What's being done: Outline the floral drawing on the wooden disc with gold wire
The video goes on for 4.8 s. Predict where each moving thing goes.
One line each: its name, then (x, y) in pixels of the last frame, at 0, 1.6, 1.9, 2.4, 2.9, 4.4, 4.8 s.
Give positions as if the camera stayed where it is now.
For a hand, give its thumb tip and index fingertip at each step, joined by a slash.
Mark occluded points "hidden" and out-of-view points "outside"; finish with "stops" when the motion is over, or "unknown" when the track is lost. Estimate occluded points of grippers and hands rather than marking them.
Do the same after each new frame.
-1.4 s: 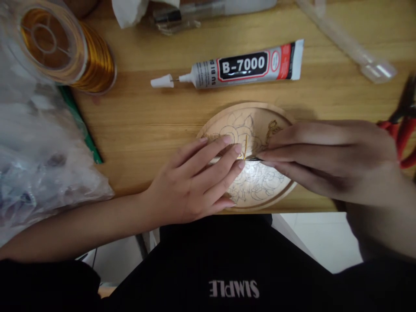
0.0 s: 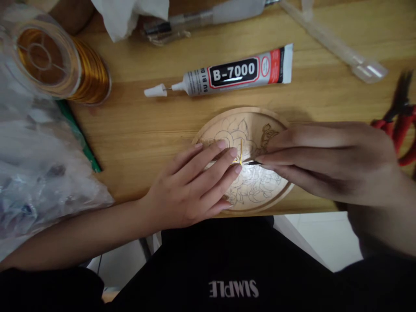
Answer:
black tweezers: (260, 162) (256, 162) (259, 163) (261, 169) (282, 153) (283, 176) (280, 178)
looped piece of gold wire: (240, 160) (239, 160) (238, 162) (231, 162) stops
left hand: (233, 205)/(237, 168) (231, 198)/(238, 168) (228, 194)/(241, 175) (215, 177)/(217, 181) (219, 184)/(226, 178) (224, 208)/(227, 195) (222, 202)/(228, 193)
right hand: (267, 164)/(266, 165) (264, 164)/(264, 165) (267, 168)/(268, 166) (264, 175)/(263, 170) (271, 162)/(266, 154) (255, 178)/(236, 169) (257, 178)/(240, 175)

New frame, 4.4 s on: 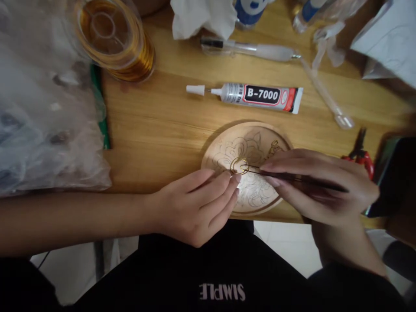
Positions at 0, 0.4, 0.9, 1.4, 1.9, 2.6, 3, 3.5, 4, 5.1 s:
black tweezers: (296, 179) (289, 183) (291, 182) (292, 177) (293, 173) (296, 173) (311, 173) (402, 232) hidden (318, 182)
left hand: (228, 207)/(233, 195) (226, 201)/(233, 193) (228, 203)/(235, 189) (229, 202)/(235, 188) (227, 201)/(234, 188) (228, 203)/(234, 187) (228, 201)/(234, 191) (277, 224)/(295, 239) outside/(204, 282) (148, 220)/(152, 215)
right hand: (265, 181)/(263, 167) (265, 181)/(260, 174) (268, 181)/(262, 173) (269, 175)/(262, 171) (266, 174)/(261, 171) (266, 177)/(264, 167) (277, 177)/(288, 162) unknown

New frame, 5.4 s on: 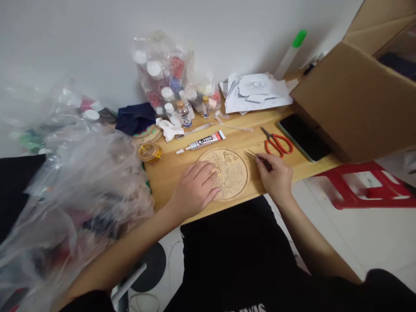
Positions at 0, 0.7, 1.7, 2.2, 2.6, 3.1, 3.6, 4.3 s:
black tweezers: (261, 159) hidden hidden (253, 155) stops
B-7000 glue tube: (206, 140) (201, 144) (240, 156) (263, 161) (260, 163) (255, 163) (253, 159) (249, 166)
small white glue cap: (180, 152) (180, 152) (209, 164) (225, 171) (224, 169) (214, 168) (214, 173) (221, 183)
left hand: (219, 188)/(219, 177) (213, 181)/(214, 176) (230, 166)/(222, 157) (228, 168)/(223, 167) (223, 164)/(221, 167) (210, 163)/(211, 164) (212, 168)/(210, 168) (216, 175)/(215, 173)
right hand: (257, 158)/(253, 156) (201, 145)/(199, 143) (276, 145)/(253, 154) (282, 145)/(268, 154) (279, 148)/(265, 156) (276, 142)/(262, 154) (263, 144)/(256, 153) (255, 153)/(249, 156)

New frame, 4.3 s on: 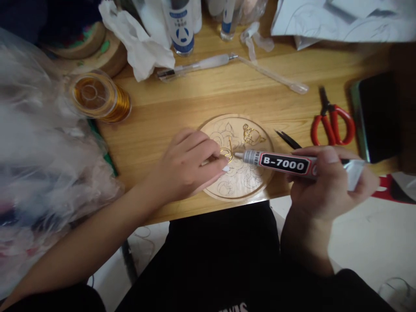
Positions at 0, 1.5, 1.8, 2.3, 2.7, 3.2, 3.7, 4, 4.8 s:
B-7000 glue tube: (286, 164) (286, 164) (286, 164) (284, 164) (289, 163) (289, 163) (288, 164) (292, 162) (297, 165)
small white glue cap: (225, 168) (222, 160) (213, 146) stops
left hand: (224, 167)/(224, 163) (223, 162)/(223, 162) (215, 148)/(215, 151) (213, 148)/(215, 149) (214, 147)/(215, 149) stops
right hand: (316, 149)/(303, 154) (321, 151)/(304, 156) (321, 149)/(306, 155) (319, 148)/(304, 154) (319, 150)/(313, 152) (325, 150)/(312, 155) (326, 151)/(312, 156) (328, 150)/(313, 156) (334, 153)/(319, 156)

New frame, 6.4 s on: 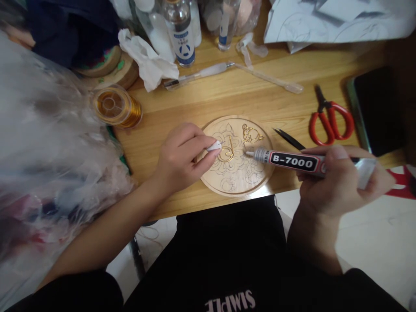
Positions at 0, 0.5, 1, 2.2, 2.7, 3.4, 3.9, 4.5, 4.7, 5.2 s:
B-7000 glue tube: (295, 161) (294, 163) hidden (354, 159) (382, 220) (373, 216) (359, 208) (352, 202) (355, 204) (387, 206)
small white glue cap: (215, 146) (215, 145) (215, 146) (268, 171) hidden hidden hidden hidden hidden (328, 244)
left hand: (217, 147)/(216, 149) (217, 148)/(216, 149) (217, 147)/(216, 148) (272, 175)/(254, 181) unknown

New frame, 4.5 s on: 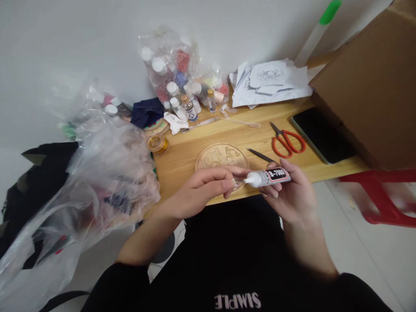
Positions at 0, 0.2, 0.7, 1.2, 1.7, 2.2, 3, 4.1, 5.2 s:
black tweezers: (261, 156) (261, 156) (261, 156) (261, 156) (260, 156) (266, 151) (238, 149) (233, 151) (232, 151)
B-7000 glue tube: (271, 176) (271, 176) (276, 172) (234, 134) (208, 137) stops
small white glue cap: (234, 184) (234, 184) (230, 177) (206, 160) (191, 151) (182, 145) stops
left hand: (240, 181)/(224, 201) (235, 181)/(223, 201) (231, 177)/(227, 189) (223, 144)/(222, 134) (202, 142)/(201, 139) (213, 166)/(216, 163) (217, 177)/(219, 166) stops
right hand: (278, 156)/(270, 169) (278, 156)/(270, 169) (294, 148)/(280, 162) (247, 110)/(240, 129) (256, 157)/(253, 152) (263, 150)/(262, 135) (227, 154)/(216, 149) (222, 158)/(216, 157) (222, 156)/(218, 159)

